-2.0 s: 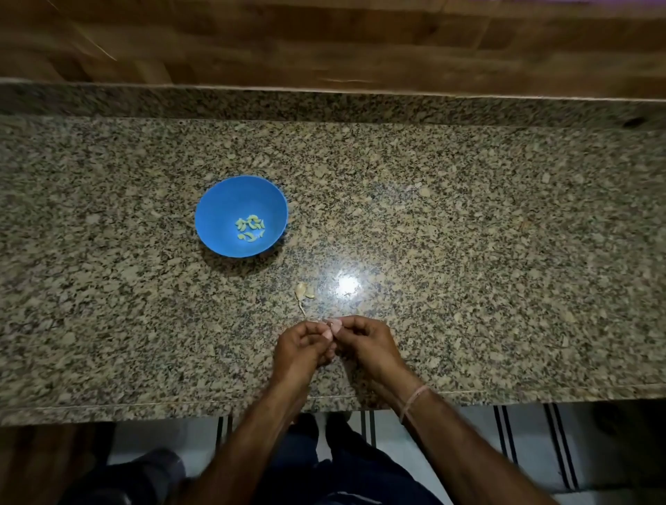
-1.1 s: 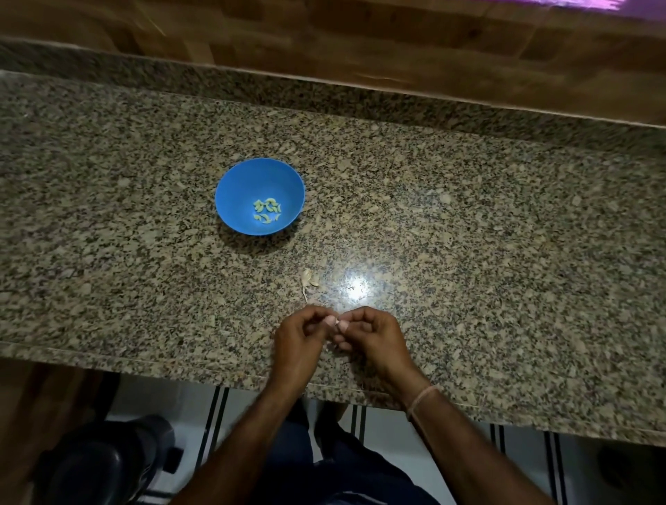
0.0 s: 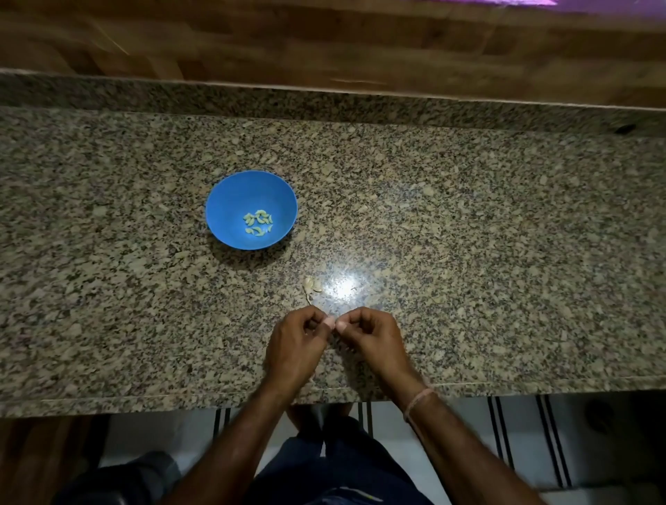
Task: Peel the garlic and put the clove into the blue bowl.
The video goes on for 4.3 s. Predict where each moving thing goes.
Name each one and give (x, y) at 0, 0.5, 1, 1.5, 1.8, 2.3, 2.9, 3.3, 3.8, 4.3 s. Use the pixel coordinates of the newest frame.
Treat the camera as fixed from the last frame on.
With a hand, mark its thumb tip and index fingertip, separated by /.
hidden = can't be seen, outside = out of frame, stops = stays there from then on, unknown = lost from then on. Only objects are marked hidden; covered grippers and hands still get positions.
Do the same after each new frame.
small garlic clove: (335, 324) (331, 323) (330, 314) (333, 312) (335, 311) (334, 311) (328, 310) (332, 313) stops
left hand: (331, 318)/(329, 330) (323, 319)/(325, 327) (324, 308)/(329, 324) (326, 310)/(326, 324) (332, 310)/(330, 325) (327, 308)/(328, 325) (322, 304)/(324, 322) (327, 304)/(329, 312) (321, 307)/(326, 312) (324, 314)/(329, 307)
right hand: (339, 323)/(339, 325) (329, 323)/(324, 331) (334, 311)/(337, 325) (336, 309)/(341, 329) (338, 307)/(343, 328) (338, 307)/(341, 325) (335, 309)/(333, 319) (336, 313)/(334, 325) (332, 312)/(336, 320) (341, 313)/(341, 318)

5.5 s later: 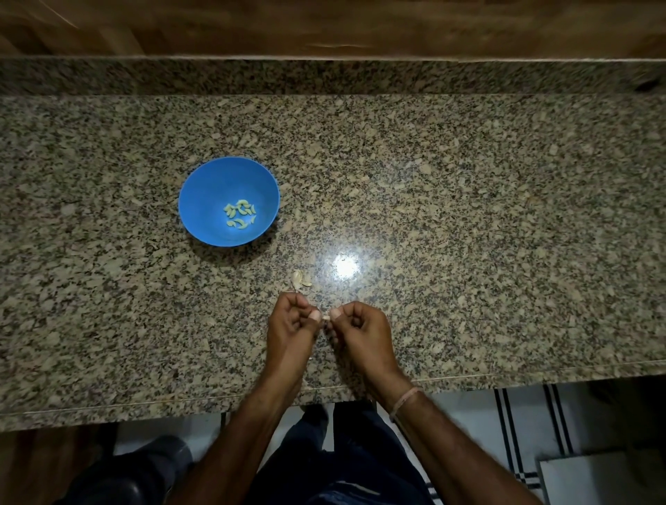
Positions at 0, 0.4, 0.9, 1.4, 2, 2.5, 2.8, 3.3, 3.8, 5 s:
small garlic clove: (325, 317) (332, 314) (329, 317) (330, 312) (329, 311) (331, 312) (314, 310) (270, 310) stops
papery garlic skin: hidden hidden hidden hidden hidden hidden (321, 310) (362, 311) hidden (292, 343)
left hand: (313, 317)/(311, 308) (327, 312)/(330, 316) (327, 315)/(330, 323) (323, 312)/(326, 306) (317, 314)/(324, 306) (323, 316)/(327, 313) (305, 307)/(310, 316) (337, 338)/(321, 307) (327, 315)/(335, 317) (292, 347)/(293, 349)
right hand: (332, 310)/(332, 324) (339, 309)/(337, 313) (335, 312)/(334, 317) (336, 303)/(337, 316) (338, 313)/(336, 308) (333, 311)/(336, 307) (333, 314)/(326, 307) (371, 314)/(365, 300) (380, 298)/(383, 268) (328, 323)/(321, 330)

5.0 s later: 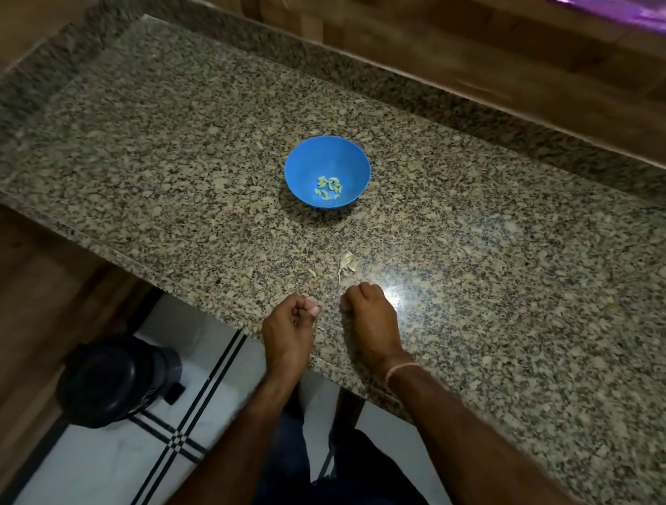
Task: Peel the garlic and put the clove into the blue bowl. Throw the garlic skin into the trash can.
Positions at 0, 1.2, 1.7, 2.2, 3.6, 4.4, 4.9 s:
papery garlic skin: (315, 306) outside hidden hidden hidden hidden hidden
left hand: (314, 309)/(314, 311) outside unknown
right hand: (353, 309)/(344, 310) outside (105, 385)/(99, 383) (56, 370)/(65, 384) (368, 271)/(369, 254) (359, 267)/(362, 256) (366, 281)/(363, 273)

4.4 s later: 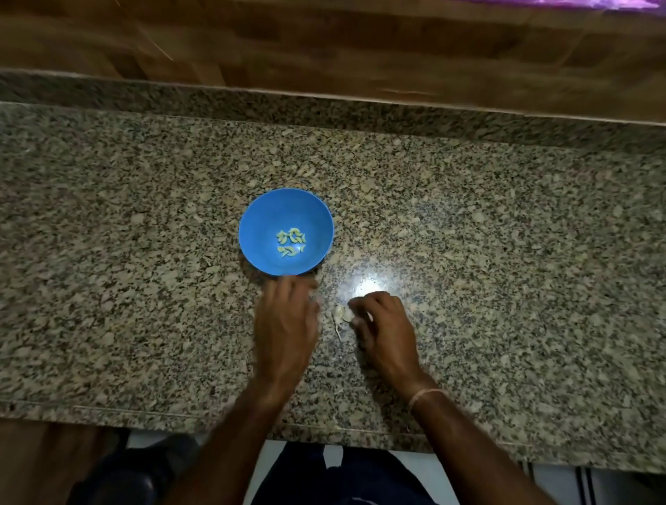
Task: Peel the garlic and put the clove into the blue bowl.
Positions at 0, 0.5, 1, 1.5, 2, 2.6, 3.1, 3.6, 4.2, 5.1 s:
small garlic clove: (348, 315) (356, 321) (362, 342) (364, 352) (359, 353) (352, 353) (359, 355) (360, 352) (359, 350) (365, 351)
left hand: (313, 300)/(312, 286) (339, 340)/(331, 325) (359, 339)/(368, 341) (348, 360)/(335, 350) (344, 361)/(335, 354) (347, 347)/(353, 358) (351, 345)/(352, 356) (352, 347)/(354, 361) (347, 343)/(352, 366) (359, 349)/(360, 358)
right hand: (354, 317)/(353, 304) (365, 327)/(360, 322) (365, 347)/(362, 342) (368, 354)/(369, 353) (369, 352)/(370, 360) (357, 356)/(358, 357) (361, 360)/(355, 365) (363, 345)/(367, 367) (368, 343)/(376, 362) (370, 344)/(378, 364)

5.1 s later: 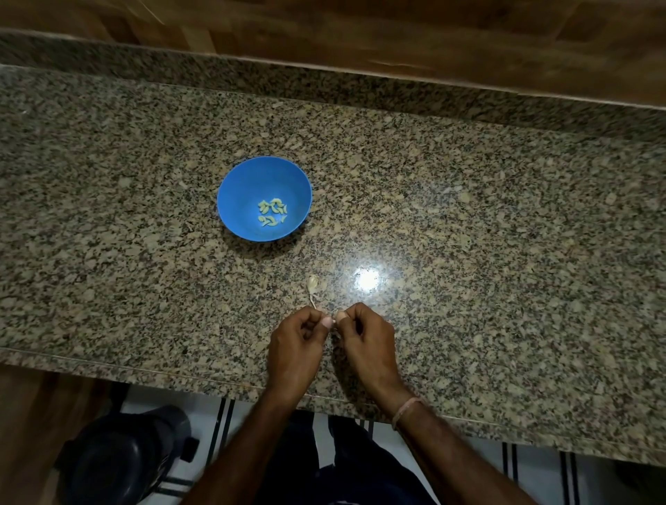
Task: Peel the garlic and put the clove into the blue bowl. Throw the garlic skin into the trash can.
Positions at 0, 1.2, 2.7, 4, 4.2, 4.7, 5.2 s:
small garlic clove: (334, 320) (288, 308) hidden hidden hidden hidden hidden
papery garlic skin: hidden (339, 328) (299, 331) outside outside hidden hidden
left hand: (328, 318)/(329, 326) (338, 334)/(343, 323) (293, 325)/(297, 330) outside outside outside (88, 486)/(100, 478)
right hand: (341, 313)/(346, 333) (345, 320)/(341, 332) (309, 340)/(326, 294) (78, 489)/outside outside outside (89, 479)/(101, 481)

